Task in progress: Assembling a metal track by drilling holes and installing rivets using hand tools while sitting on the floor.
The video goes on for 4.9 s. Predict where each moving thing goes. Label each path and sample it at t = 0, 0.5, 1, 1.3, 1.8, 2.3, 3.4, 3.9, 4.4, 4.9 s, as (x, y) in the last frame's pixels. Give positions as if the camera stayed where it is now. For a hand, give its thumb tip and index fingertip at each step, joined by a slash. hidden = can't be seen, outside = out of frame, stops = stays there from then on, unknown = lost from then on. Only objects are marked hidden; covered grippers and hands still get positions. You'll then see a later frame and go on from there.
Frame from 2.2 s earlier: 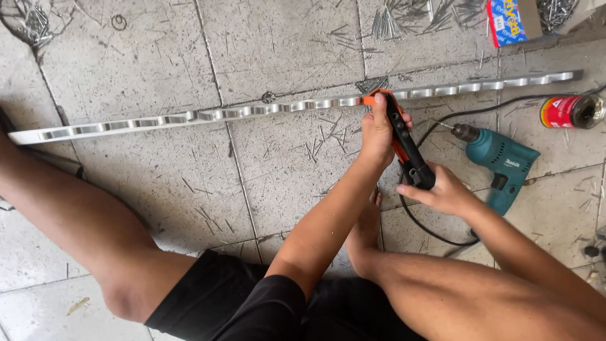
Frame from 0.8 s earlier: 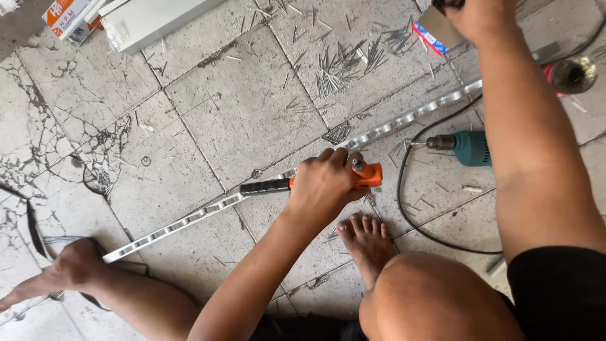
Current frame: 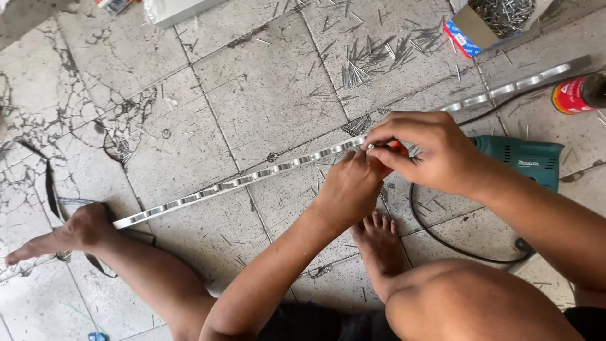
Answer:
orange and black hand riveter: (388, 157) (368, 175) (368, 167) (375, 169) (383, 205) (375, 186) (393, 180) (395, 205) stops
teal corded electric drill: (523, 161) (523, 161) (523, 161) (523, 161) (523, 161) (523, 161) (523, 161) (523, 161) (516, 159) (516, 194)
long wavy aluminium track: (350, 144) (350, 144) (350, 144) (350, 144) (350, 144) (350, 144) (350, 144) (327, 152) (328, 150) (303, 157)
small silver rivet: (371, 147) (373, 160) (372, 149) (370, 151) (366, 154) (362, 156) (351, 147) (357, 180) stops
left hand: (366, 172)/(385, 154) (359, 188)/(356, 173) (357, 182)/(352, 167) (377, 179)/(369, 162) (403, 200)/(389, 193) (390, 191)/(370, 176) (341, 211)/(336, 202) (335, 158)/(319, 134) (335, 154)/(324, 148) (341, 157)/(327, 145)
right hand: (372, 155)/(366, 144) (368, 162)/(353, 147) (371, 167)/(351, 145) (370, 147)/(357, 146) (361, 165)/(350, 166) (369, 169)/(353, 144) (406, 205)/(410, 226) (430, 226)/(435, 231) (525, 169)/(554, 164) (532, 220)/(564, 188)

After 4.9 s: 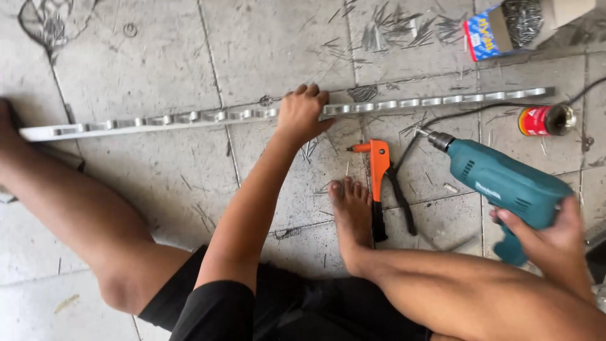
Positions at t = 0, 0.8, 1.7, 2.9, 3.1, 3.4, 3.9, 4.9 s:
teal corded electric drill: (507, 185) (406, 135) (381, 121) (383, 122) (383, 124) (378, 123) (461, 130) (466, 185)
long wavy aluminium track: (294, 112) (284, 113) (284, 111) (285, 116) (287, 115) (285, 116) (300, 116) (321, 121)
left hand: (336, 122)/(324, 105) (339, 120)/(331, 95) (333, 122)/(332, 95) (324, 120)/(327, 96) (330, 121)/(326, 96) (332, 122)/(325, 97) (332, 122)/(326, 97) (341, 127)/(332, 114)
right hand: (500, 211)/(531, 188) (430, 168)/(424, 114) (414, 152)/(380, 97) (414, 148)/(379, 99) (418, 150)/(382, 101) (418, 145)/(379, 100) (346, 176)/(354, 173) (361, 187)/(392, 158)

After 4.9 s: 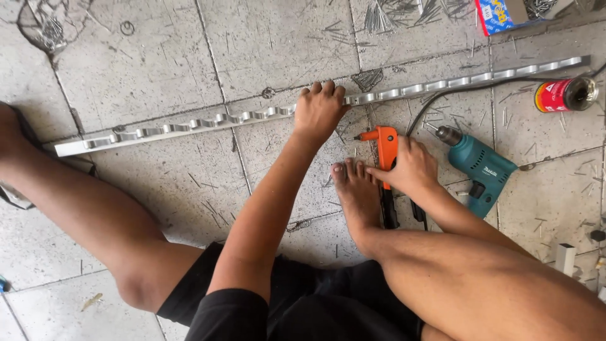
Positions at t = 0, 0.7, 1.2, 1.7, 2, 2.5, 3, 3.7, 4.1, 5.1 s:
orange and black hand riveter: (387, 164) (399, 132) (384, 114) (378, 112) (387, 139) (386, 142) (388, 136) (387, 134) (387, 129) (378, 128)
small silver rivet: (355, 138) (358, 102) hidden hidden hidden hidden hidden hidden hidden hidden
left hand: (347, 110)/(338, 96) (346, 105)/(339, 99) (349, 109)/(340, 100) (368, 122)/(380, 124) (367, 101)/(383, 116) (362, 103)/(380, 117) (362, 99)/(380, 112) (363, 96)/(377, 106) (355, 93)/(381, 112) (352, 97)/(382, 110)
right hand: (370, 170)/(402, 140) (388, 134)/(408, 120) (386, 130)/(396, 108) (385, 132)/(385, 108) (390, 182)/(407, 153) (415, 204)/(433, 206) (405, 192)/(423, 196) (409, 187)/(426, 192) (405, 192)/(421, 192) (390, 175)/(404, 177)

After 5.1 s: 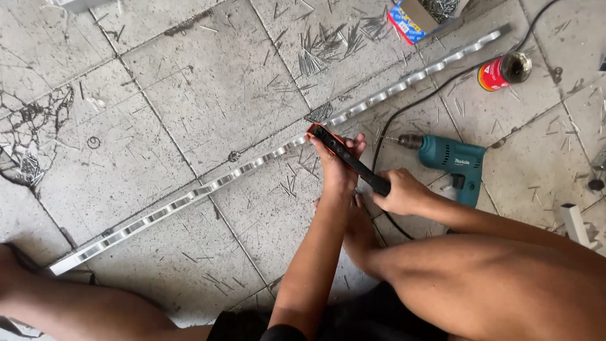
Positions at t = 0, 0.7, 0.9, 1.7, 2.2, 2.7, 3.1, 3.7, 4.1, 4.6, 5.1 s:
orange and black hand riveter: (345, 157) (349, 159) (355, 164) (348, 153) (393, 202) (381, 202) stops
teal corded electric drill: (452, 159) (452, 159) (452, 159) (452, 159) (452, 159) (452, 159) (447, 163) (470, 111) (370, 132) (343, 135) (326, 138)
long wavy aluminium track: (292, 145) (292, 145) (292, 145) (292, 145) (292, 145) (299, 141) (289, 143) (277, 151) (285, 146) (283, 148) (276, 150)
left hand: (310, 139)/(342, 141) (319, 138)/(348, 138) (320, 139)/(350, 142) (332, 142)/(352, 138) (296, 156)/(280, 151) (289, 152)/(282, 144) (293, 153)/(284, 143) stops
right hand: (370, 197)/(384, 194) (370, 194)/(385, 195) (383, 207)/(410, 204) (371, 189)/(389, 194) (328, 216)/(326, 209) (316, 224)/(323, 208) (313, 228)/(325, 213) (301, 233)/(311, 226) (389, 167)/(374, 119) (361, 175)/(332, 123) (341, 181)/(308, 131)

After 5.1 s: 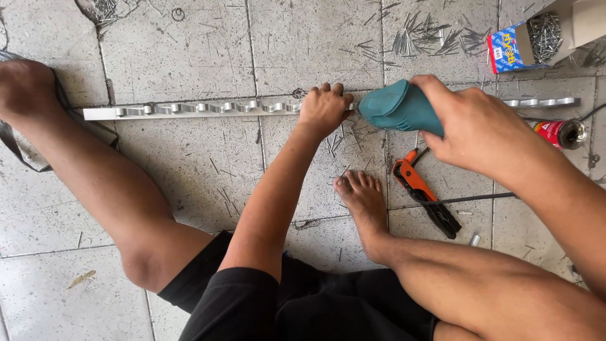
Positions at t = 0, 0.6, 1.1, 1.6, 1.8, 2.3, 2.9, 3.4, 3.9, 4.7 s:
orange and black hand riveter: (421, 189) (421, 189) (421, 189) (421, 189) (421, 189) (421, 189) (421, 189) (421, 189) (429, 183) (471, 119)
teal corded electric drill: (401, 108) (403, 98) (396, 99) (409, 104) (411, 104) (408, 104) (453, 98) (513, 174) (494, 195) (494, 195)
long wavy aluminium track: (331, 107) (327, 106) (322, 106) (320, 108) (317, 108) (319, 109) (325, 109) (366, 109) stops
left hand: (352, 115)/(348, 102) (351, 122)/(346, 102) (347, 116)/(348, 100) (347, 118)/(347, 100) (347, 118)/(346, 101) (348, 118)/(344, 101) (345, 116)/(343, 102) (381, 122)/(372, 100) (396, 182)/(394, 173) (436, 151)/(421, 118)
right hand: (422, 141)/(415, 83) (432, 128)/(417, 68) (430, 130)/(405, 70) (444, 130)/(427, 74) (444, 130)/(429, 75) (444, 131)/(422, 78) (469, 133)/(466, 79) (353, 194)/(347, 179) (443, 210)/(452, 198) (437, 157)/(435, 157)

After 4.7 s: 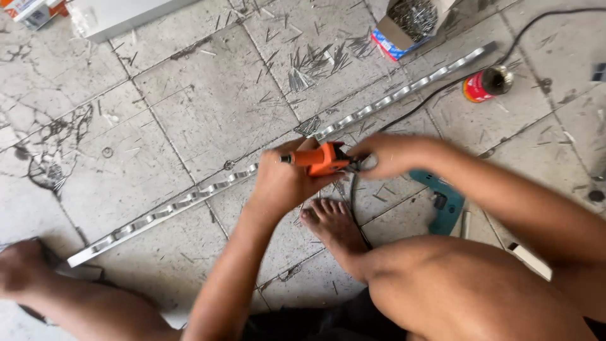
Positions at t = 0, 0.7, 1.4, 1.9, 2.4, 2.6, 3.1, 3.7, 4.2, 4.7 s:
orange and black hand riveter: (324, 161) (358, 176) (310, 200) (295, 202) (307, 200) (299, 183) (337, 153) (309, 185) (253, 277) (279, 260)
blue cardboard box of rivets: (409, 25) (409, 25) (409, 25) (409, 25) (409, 25) (409, 25) (409, 25) (409, 25) (398, 32) (237, 89)
small silver rivet: hidden hidden hidden (304, 179) (314, 178) (302, 152) (334, 125) (267, 164) (190, 285) (223, 258)
left hand: (343, 179)/(316, 157) (371, 184)/(360, 168) (322, 181)/(318, 195) (301, 181)/(300, 192) (306, 197)/(304, 188) (328, 192)/(299, 175) (360, 162)/(330, 146) (335, 181)/(323, 166) (243, 245)/(255, 253) (279, 228)/(293, 239)
right hand: (363, 174)/(365, 171) (428, 33)/(425, 31) (362, 95)/(348, 101) (304, 170)/(307, 161) (306, 166)/(310, 164) (329, 176)/(320, 145) (306, 205)/(307, 187) (336, 225)/(324, 197) (369, 57)/(374, 48) (248, 129)/(233, 102)

